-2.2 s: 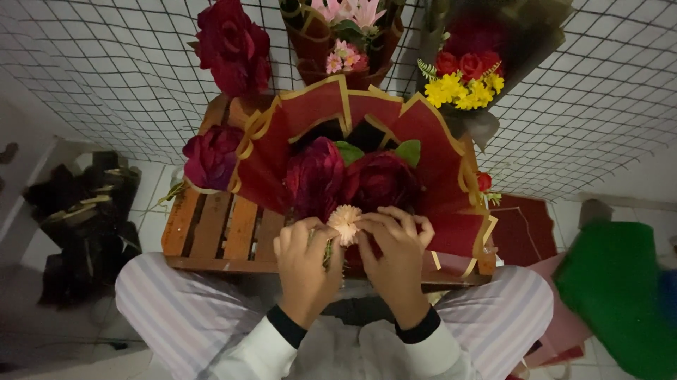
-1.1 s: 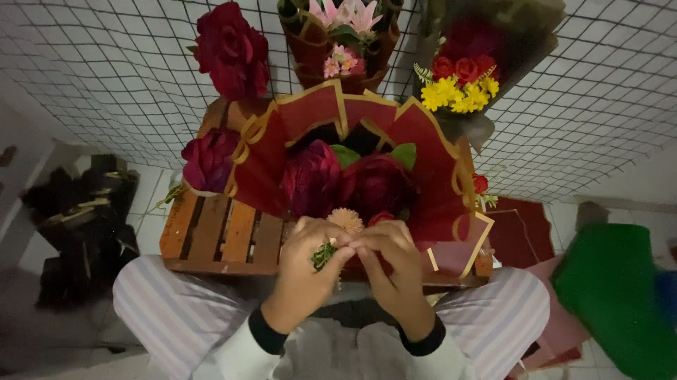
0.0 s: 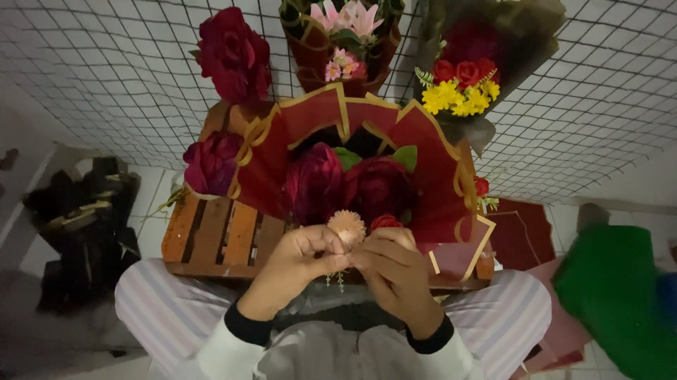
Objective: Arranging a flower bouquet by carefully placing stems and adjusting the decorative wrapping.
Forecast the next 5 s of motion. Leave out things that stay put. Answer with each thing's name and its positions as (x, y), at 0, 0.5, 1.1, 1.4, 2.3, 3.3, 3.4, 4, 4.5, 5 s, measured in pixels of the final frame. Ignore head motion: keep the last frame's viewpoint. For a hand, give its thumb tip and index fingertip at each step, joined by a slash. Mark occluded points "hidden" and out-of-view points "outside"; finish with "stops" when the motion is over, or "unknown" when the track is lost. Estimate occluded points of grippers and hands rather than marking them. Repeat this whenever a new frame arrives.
left hand: (346, 264)/(344, 260) (342, 264)/(342, 260) (342, 268)/(342, 264) (345, 261)/(344, 260) (343, 269)/(341, 266) (331, 231)/(336, 231) (328, 236)/(336, 239) (342, 232)/(343, 234) (328, 250)/(329, 238) (331, 243)/(331, 233)
right hand: (357, 266)/(351, 260) (355, 268)/(346, 260) (353, 269)/(347, 262) (357, 267)/(349, 258) (355, 272)/(344, 262) (361, 237)/(357, 227) (362, 236)/(357, 227) (363, 237)/(357, 228) (361, 242)/(363, 227) (365, 242)/(362, 225)

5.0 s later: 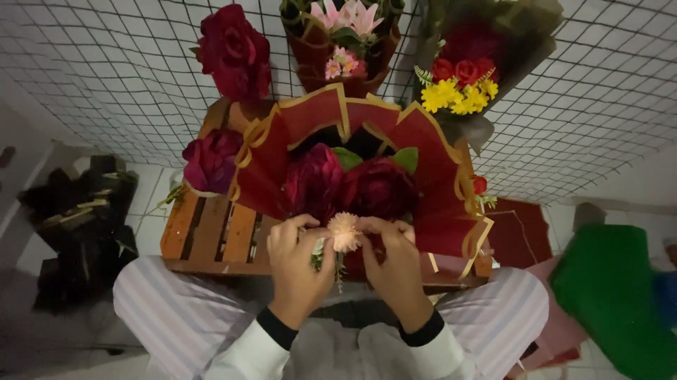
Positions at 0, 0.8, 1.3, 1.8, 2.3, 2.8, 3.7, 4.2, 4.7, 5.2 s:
left hand: (330, 243)/(329, 233) (338, 247)/(341, 243) (331, 248)/(340, 248) (328, 253)/(336, 248) (328, 242)/(330, 237) (326, 242)/(329, 235) (338, 247)/(341, 239) (332, 244)/(332, 237) stops
right hand: (363, 241)/(360, 224) (358, 236)/(363, 213) (352, 237)/(355, 210) (348, 240)/(353, 219) (346, 260)/(352, 232) (358, 252)/(365, 232) (357, 243)/(360, 212) (367, 243)/(370, 228) (357, 248)/(360, 230) (357, 242)/(353, 226)

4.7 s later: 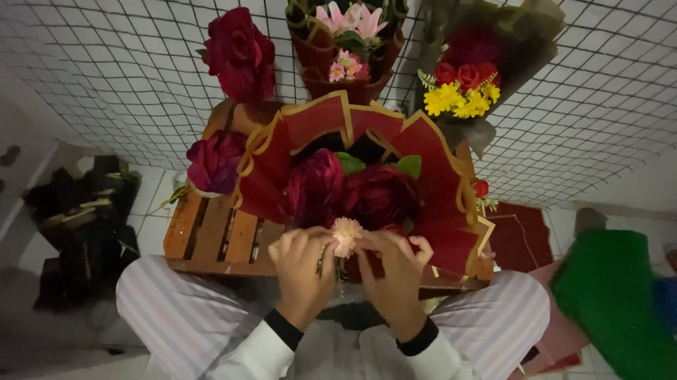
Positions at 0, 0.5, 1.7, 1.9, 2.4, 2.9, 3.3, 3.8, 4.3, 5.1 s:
right hand: (360, 252)/(363, 235) (360, 246)/(357, 230) (361, 248)/(360, 238) (366, 246)/(364, 235) (357, 240)/(360, 225) (348, 247)/(348, 224) (355, 255)/(356, 237) (354, 252)/(358, 238) (357, 239)/(365, 209) (366, 241)/(364, 209)

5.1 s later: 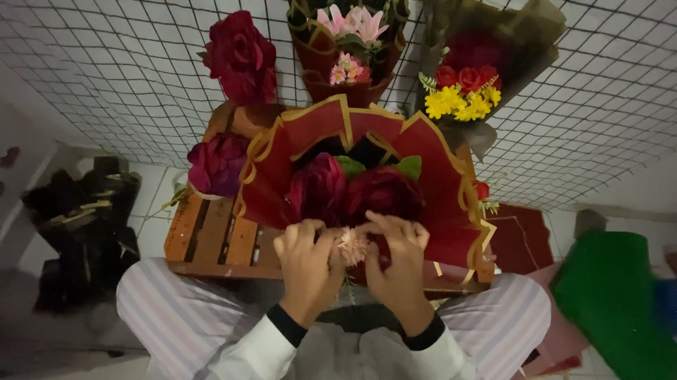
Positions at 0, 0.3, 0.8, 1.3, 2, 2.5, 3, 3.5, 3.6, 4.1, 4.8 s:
left hand: (338, 247)/(340, 232) (341, 248)/(340, 236) (335, 247)/(335, 238) (348, 265)/(338, 242) (339, 266)/(333, 249) (336, 260)/(335, 255) (333, 259)/(335, 254) stops
right hand: (368, 245)/(365, 213) (357, 242)/(351, 207) (365, 245)/(365, 223) (362, 259)/(366, 233) (363, 254)/(365, 239) (364, 255)/(365, 239) (356, 271)/(369, 254) (368, 261)/(379, 244) (372, 262)/(379, 251) (361, 263)/(371, 244) (343, 265)/(368, 233)

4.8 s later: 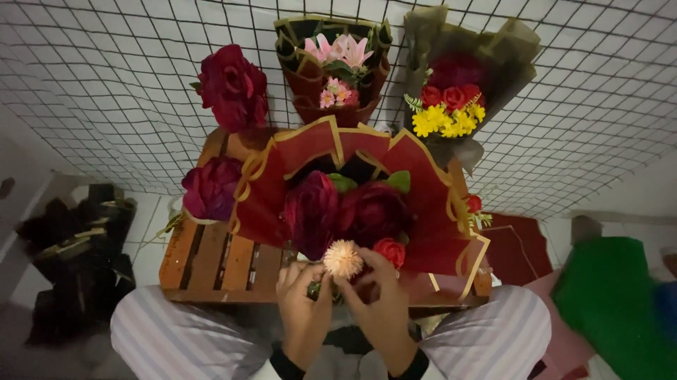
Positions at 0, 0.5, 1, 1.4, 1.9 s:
right hand: (340, 285)/(364, 251) (365, 275)/(376, 263) (358, 280)/(363, 265) (351, 286)/(363, 264) (363, 284)/(370, 270)

